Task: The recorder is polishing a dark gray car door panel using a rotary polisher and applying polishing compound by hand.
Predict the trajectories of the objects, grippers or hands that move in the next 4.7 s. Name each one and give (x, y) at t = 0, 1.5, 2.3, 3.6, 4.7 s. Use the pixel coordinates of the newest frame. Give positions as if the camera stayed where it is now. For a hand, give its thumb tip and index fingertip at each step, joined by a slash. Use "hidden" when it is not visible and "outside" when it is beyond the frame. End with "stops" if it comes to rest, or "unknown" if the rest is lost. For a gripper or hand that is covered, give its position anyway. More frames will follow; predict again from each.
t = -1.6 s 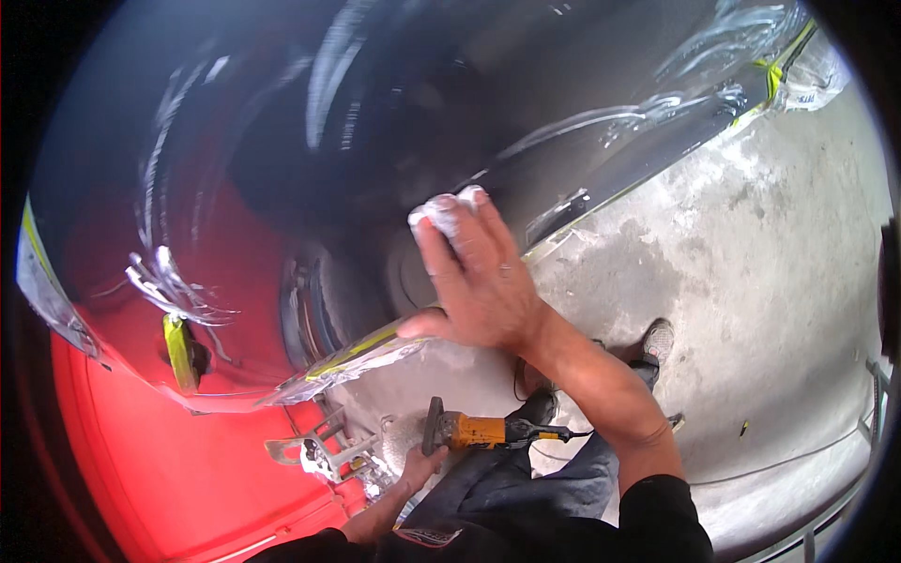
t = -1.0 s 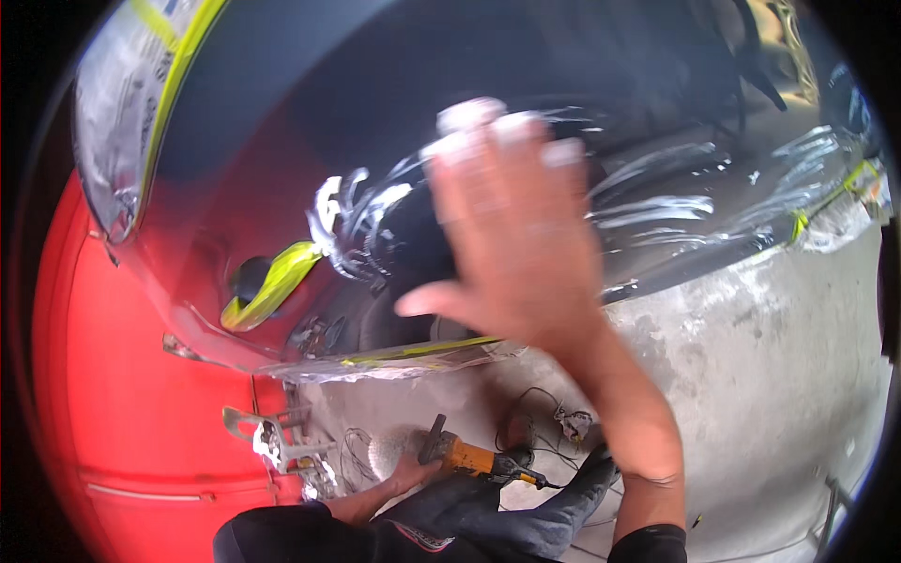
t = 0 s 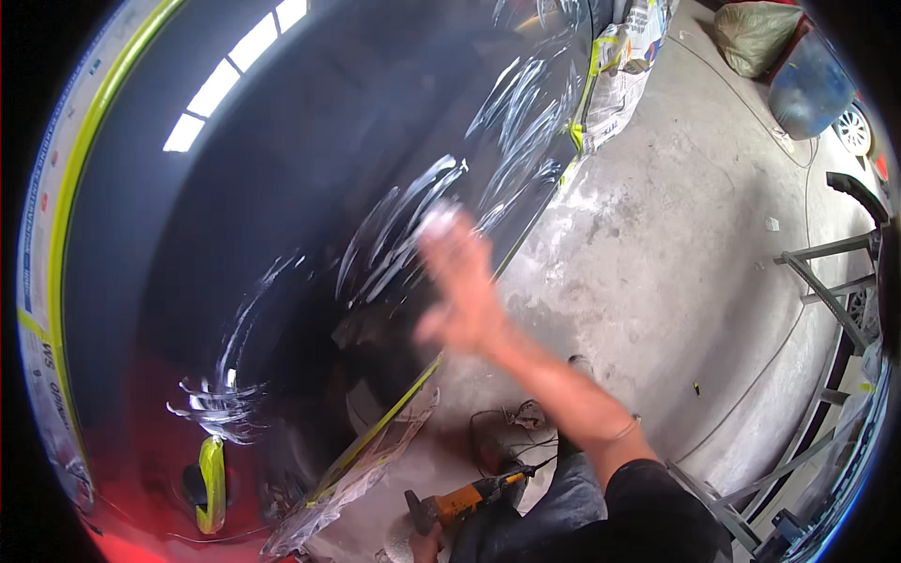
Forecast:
orange and gray rotary polisher with white pad: (439, 508) (447, 512) (488, 491) (509, 482) (520, 512)
left hand: (440, 518)/(437, 522) (448, 533)/(447, 536) (491, 514)/(488, 522) (518, 498)/(501, 500) (527, 558)/(520, 550)
right hand: (403, 334)/(421, 244) (513, 268)/(502, 259) (579, 154)/(573, 152) (535, 78)/(555, 24) (395, 338)/(422, 246)

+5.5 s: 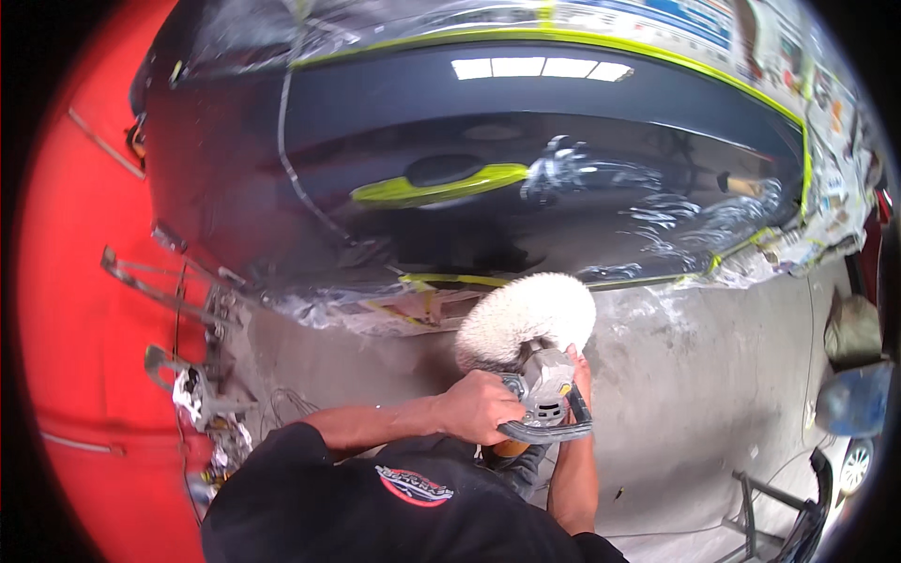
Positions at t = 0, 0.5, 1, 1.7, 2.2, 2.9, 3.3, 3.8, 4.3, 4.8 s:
orange and gray rotary polisher with white pad: (542, 396) (601, 392) (584, 356) (531, 348) (550, 340) (604, 321) (603, 319) (630, 314) (647, 289) (645, 282)
left hand: (513, 435)/(511, 423) (612, 412)/(616, 403) (570, 380)/(566, 365) (521, 369)/(534, 359) (559, 353)/(558, 349) (621, 328)/(606, 326) (605, 314)/(587, 319) (592, 310)/(574, 321) (599, 312)/(584, 329) (574, 319)/(561, 336)
right hand: (572, 349)/(555, 348) (576, 428)/(561, 420) (500, 421)/(537, 401) (466, 413)/(501, 395) (479, 406)/(514, 390) (526, 407)/(565, 388) (537, 413)/(583, 389) (605, 419)/(651, 389) (683, 406)/(722, 358) (707, 404)/(742, 349)

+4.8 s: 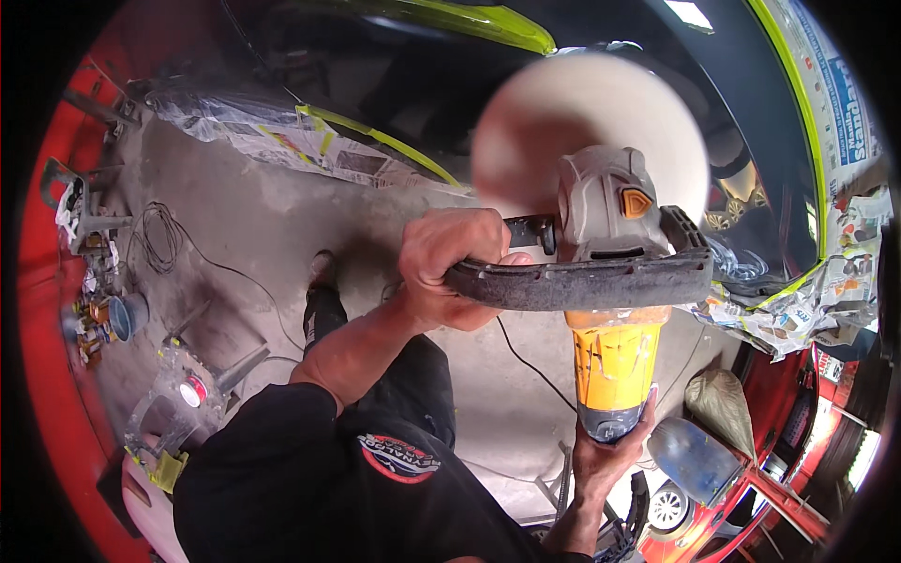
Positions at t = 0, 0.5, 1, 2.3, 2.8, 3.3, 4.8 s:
orange and gray rotary polisher with white pad: (614, 258) (631, 241) (631, 217) (564, 248) (559, 251) (521, 229) (414, 189)
left hand: (511, 255)/(483, 269) (511, 266)/(465, 260) (494, 248)/(445, 241) (436, 259)/(411, 257) (442, 264)/(417, 262) (397, 240)/(366, 249) (277, 228)/(247, 219)
right hand: (589, 414)/(658, 390) (618, 436)/(698, 405) (629, 475)/(717, 447) (554, 413)/(629, 392) (541, 409)/(613, 387) (506, 402)/(580, 375) (445, 383)/(522, 339)

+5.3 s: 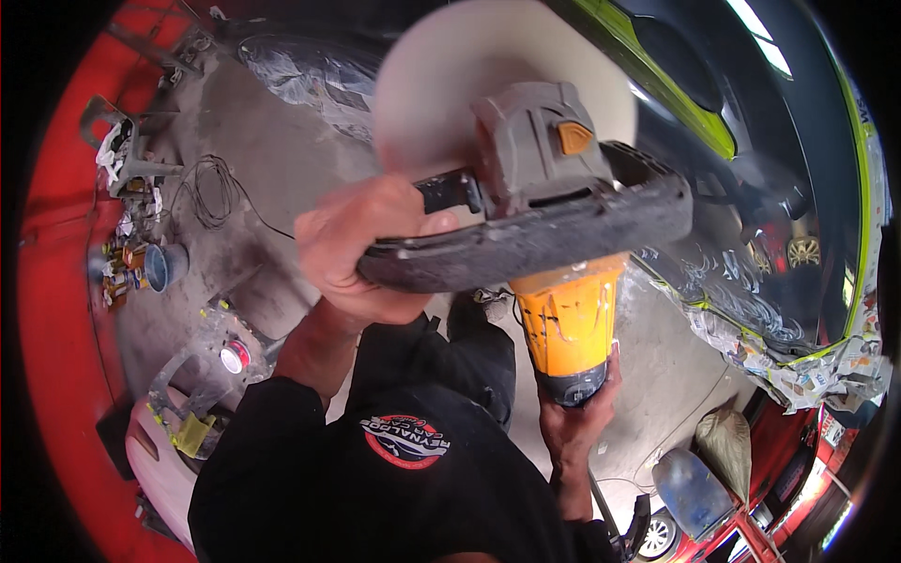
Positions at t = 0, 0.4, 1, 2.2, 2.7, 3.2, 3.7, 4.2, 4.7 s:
orange and gray rotary polisher with white pad: (552, 213) (522, 206) (616, 257) (761, 333) (716, 320) (724, 330) (774, 330) (779, 339) (714, 321)
left hand: (441, 227)/(415, 231) (430, 220)/(408, 226) (563, 265)/(548, 280) (713, 364)/(700, 363) (676, 351)/(664, 354) (699, 359)/(688, 364) (724, 367)/(713, 369) (720, 379)/(710, 379) (717, 374)/(715, 376)
right hand: (539, 376)/(616, 345) (533, 375)/(604, 343) (576, 405)/(642, 381) (722, 450)/(771, 433) (682, 426)/(732, 406) (681, 430)/(731, 412) (744, 455)/(792, 433) (759, 470)/(803, 446) (665, 415)/(696, 397)

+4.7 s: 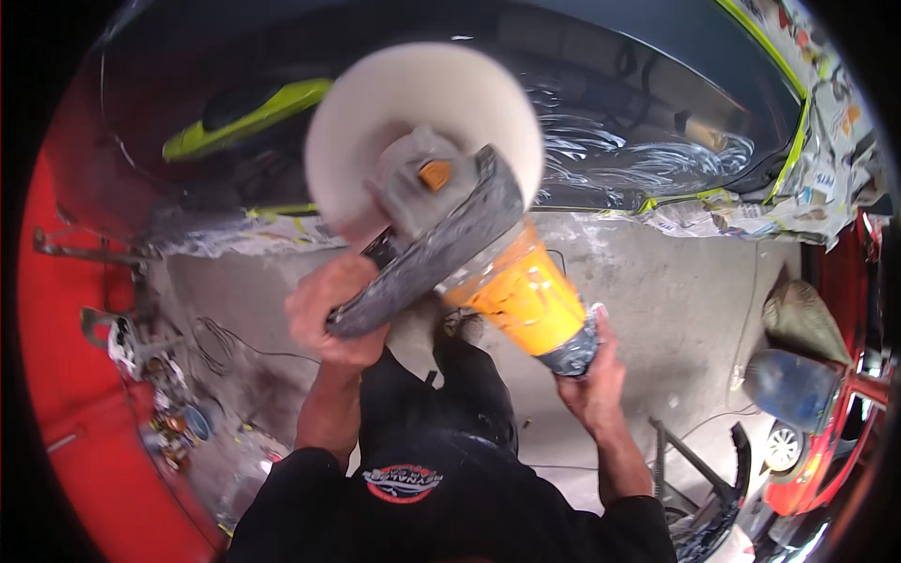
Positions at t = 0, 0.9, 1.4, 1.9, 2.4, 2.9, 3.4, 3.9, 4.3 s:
orange and gray rotary polisher with white pad: (450, 225) (511, 224) (430, 210) (645, 227) (617, 220) (490, 236) (603, 274) (604, 284) (537, 253)
left hand: (388, 289)/(364, 295) (512, 259)/(467, 268) (394, 235)/(347, 254) (685, 244)/(686, 244) (635, 248)/(649, 232) (522, 267)/(493, 261) (655, 305)/(652, 297) (655, 316)/(655, 311) (587, 290)/(572, 290)
right hand: (555, 354)/(593, 311) (470, 347)/(530, 318) (396, 357)/(461, 323) (512, 345)/(562, 313) (485, 339)/(540, 318) (389, 367)/(454, 322) (526, 400)/(535, 350) (517, 407)/(534, 356) (443, 380)/(505, 335)

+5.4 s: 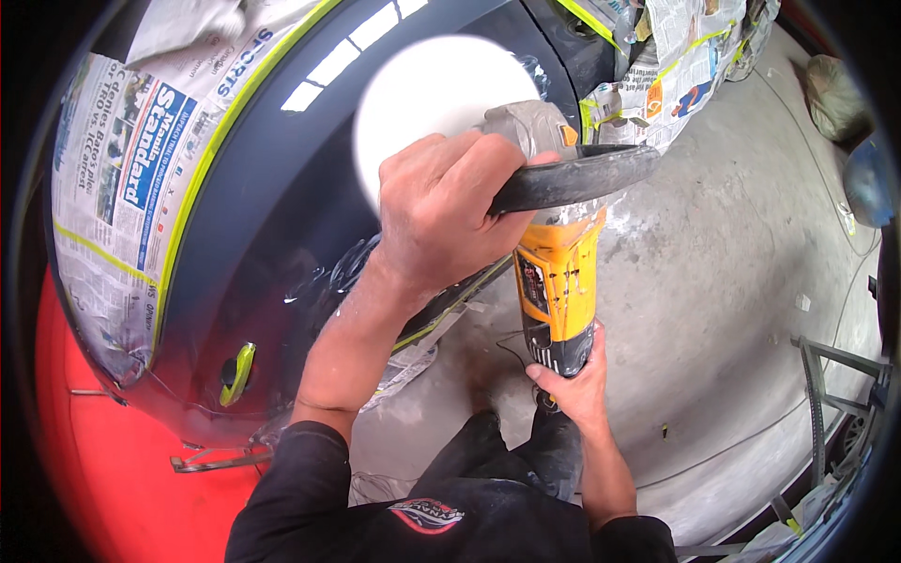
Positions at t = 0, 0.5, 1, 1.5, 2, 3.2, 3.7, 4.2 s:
orange and gray rotary polisher with white pad: (549, 193) (599, 141) (608, 135) (594, 128) (539, 48) (476, 11) (258, 286) (408, 77)
left hand: (535, 174)/(505, 178) (600, 111)/(591, 99) (616, 107)/(600, 99) (594, 82)/(567, 80) outside outside (171, 331)/(157, 347) (279, 82)/(238, 91)
right hand: (529, 370)/(574, 314) (562, 333)/(600, 280) (578, 325)/(610, 273) (576, 333)/(619, 271) (569, 323)/(631, 230) (587, 332)/(641, 249) (419, 463)/(478, 352) (558, 376)/(629, 259)

